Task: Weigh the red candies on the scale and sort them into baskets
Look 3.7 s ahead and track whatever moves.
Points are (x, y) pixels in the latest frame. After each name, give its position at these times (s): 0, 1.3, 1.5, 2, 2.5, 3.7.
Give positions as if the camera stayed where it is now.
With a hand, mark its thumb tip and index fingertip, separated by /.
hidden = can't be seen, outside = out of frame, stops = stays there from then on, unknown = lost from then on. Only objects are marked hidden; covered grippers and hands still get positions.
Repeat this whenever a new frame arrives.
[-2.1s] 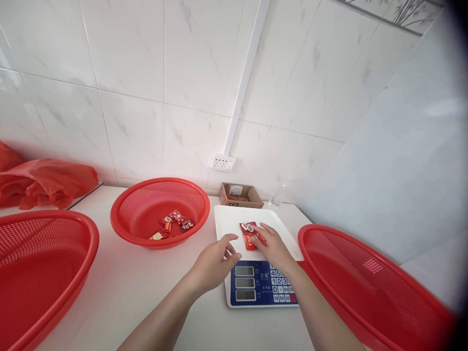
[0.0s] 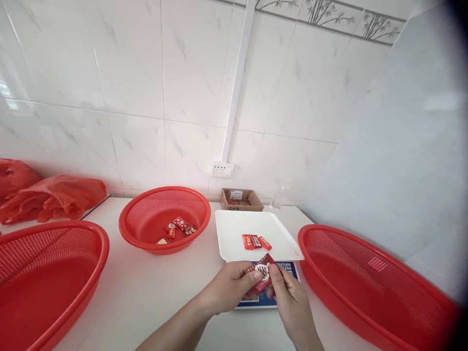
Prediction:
dark red candy packet with white emblem: (261, 274) (254, 274) (255, 275) (257, 279) (255, 272) (257, 234)
left hand: (264, 270)/(259, 290) (251, 251)/(246, 269) (253, 254)/(242, 271) (263, 272)/(254, 277) (262, 272)/(254, 267) (235, 249)/(234, 237)
right hand: (269, 266)/(265, 286) (264, 265)/(263, 290) (264, 266)/(265, 289) (265, 270)/(264, 290) (262, 266)/(258, 271) (266, 231)/(261, 229)

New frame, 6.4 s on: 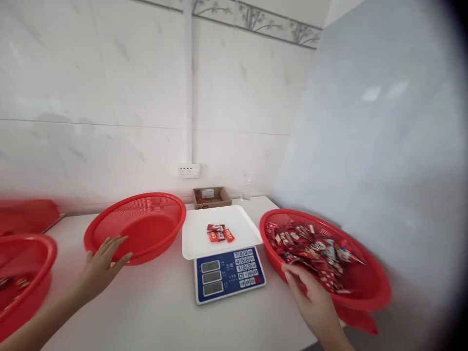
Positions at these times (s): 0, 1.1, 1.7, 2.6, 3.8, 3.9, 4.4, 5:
dark red candy packet with white emblem: (216, 228) (216, 228) (216, 228) (216, 228) (215, 229) (213, 229) (225, 220) (153, 238)
orange-red candy packet with white label: (216, 236) (216, 236) (216, 236) (216, 236) (215, 236) (214, 236) (216, 215) (137, 235)
red candy packet with white emblem: hidden (300, 219) (219, 248) (223, 229) hidden hidden hidden (135, 245)
red patterned square packet: hidden (293, 229) (201, 276) (193, 286) (199, 301) (200, 301) (199, 299) (195, 294)
red and gold snack packet: hidden (294, 241) (202, 287) (179, 300) (192, 319) (192, 294) (187, 286) (180, 305)
left hand: (127, 250)/(127, 237) (189, 293)/(192, 281) (195, 266)/(198, 256) (191, 274)/(192, 262) (194, 306)/(205, 279) (194, 306)/(204, 279) (192, 307)/(203, 280) (187, 297)/(198, 278)
right hand: (288, 274)/(282, 267) (303, 222)/(297, 222) (219, 252)/(218, 254) (226, 235)/(223, 230) (209, 241)/(211, 226) (208, 239)/(208, 227) (216, 205)/(217, 210) (163, 204)/(164, 206)

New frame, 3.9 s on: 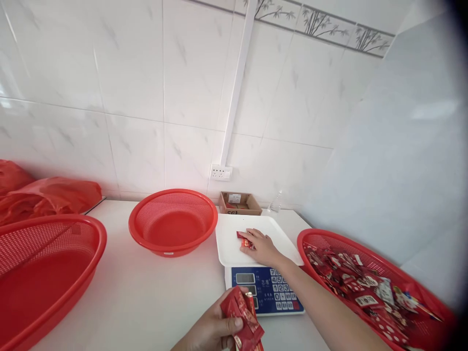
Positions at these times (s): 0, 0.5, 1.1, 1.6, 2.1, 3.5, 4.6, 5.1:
dark red candy packet with white emblem: (242, 236) (258, 229) (184, 235) stops
orange-red candy packet with white label: (246, 244) (251, 222) (173, 228) stops
red patterned square packet: (242, 316) (242, 313) (238, 307) (249, 311) (252, 237) (246, 234) stops
red and gold snack packet: (250, 310) (248, 299) (244, 320) (240, 342) (244, 326) (257, 235) (262, 238) (262, 238)
left hand: (242, 322)/(245, 292) (241, 323)/(246, 293) (237, 310)/(241, 289) (249, 325)/(251, 297) (245, 318)/(237, 282) (238, 305)/(234, 280) (247, 313)/(241, 289) (245, 313)/(240, 289)
right hand: (242, 246)/(239, 234) (251, 212)/(251, 217) (203, 203)/(201, 205) (245, 287)/(241, 288) (261, 231)/(264, 232) (256, 242)/(257, 228) (350, 311)/(332, 287) (361, 261)/(360, 260)

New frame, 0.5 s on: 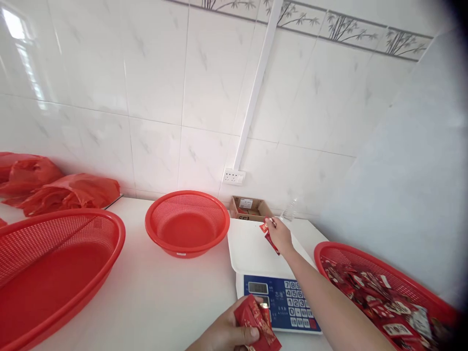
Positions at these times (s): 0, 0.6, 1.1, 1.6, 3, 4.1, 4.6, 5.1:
dark red candy packet with white emblem: (271, 237) (196, 236) stops
orange-red candy packet with white label: (265, 229) (186, 229) stops
red patterned square packet: (257, 324) (253, 317) (265, 323) (266, 245) (259, 241) stops
red and gold snack packet: (264, 310) (260, 332) outside (259, 338) (271, 244) (276, 247) stops
left hand: (258, 335)/(261, 303) (253, 321)/(257, 298) (267, 338)/(268, 309) (261, 330)/(251, 290) (253, 315)/(248, 288) (262, 325)/(256, 298) (260, 325)/(254, 298) (263, 327)/(258, 301)
right hand: (266, 219)/(265, 224) (218, 206)/(215, 207) (260, 297)/(257, 298) (277, 240)/(280, 240) (270, 251)/(271, 236) (379, 339)/(356, 309) (393, 284)/(391, 282) unknown

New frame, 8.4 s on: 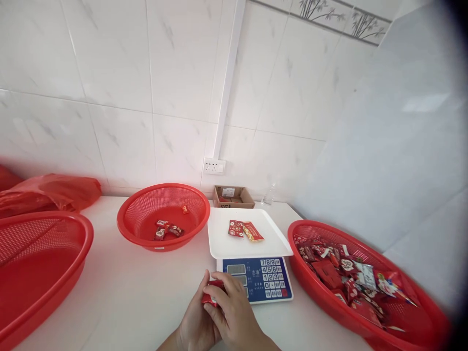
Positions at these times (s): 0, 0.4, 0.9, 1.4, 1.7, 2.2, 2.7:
small red square candy packet: (211, 295) (210, 299) (245, 231) (241, 240) stops
red candy packet with white strip label: hidden hidden (221, 322) (221, 325) (221, 318) (218, 334) (238, 276)
maroon candy packet: hidden hidden (231, 311) (232, 311) (228, 307) (226, 322) (244, 257)
left hand: (210, 272)/(230, 283) (218, 278)/(224, 285) (229, 301)/(231, 289) (229, 305)/(231, 290) (227, 292)/(230, 285) (226, 292)/(237, 290) (228, 294)/(233, 280)
right hand: (206, 302)/(202, 290) (203, 317)/(199, 300) (245, 242)/(238, 234) (242, 245)/(237, 240) (228, 282)/(222, 271) (228, 321)/(219, 327) (247, 264)/(244, 269)

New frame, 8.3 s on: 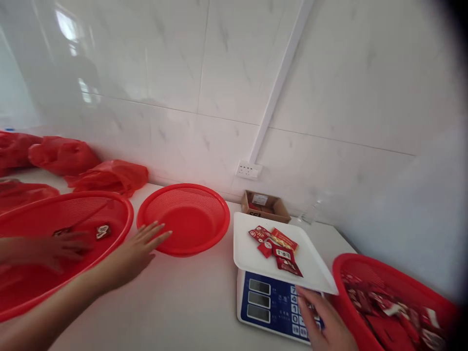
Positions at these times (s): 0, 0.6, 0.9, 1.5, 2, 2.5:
red candy packet with white strip label: (283, 253) (281, 246) (289, 230) (163, 228) stops
left hand: (151, 251)/(171, 235) (216, 299)/(226, 290) (218, 301)/(229, 294) (209, 258)/(217, 239) (254, 250)/(257, 223) (217, 228)/(222, 217)
right hand: (298, 294)/(293, 280) (282, 251)/(276, 239) (287, 231)/(287, 225) (235, 226)/(234, 209) (258, 225)/(258, 224) (276, 251)/(263, 245)

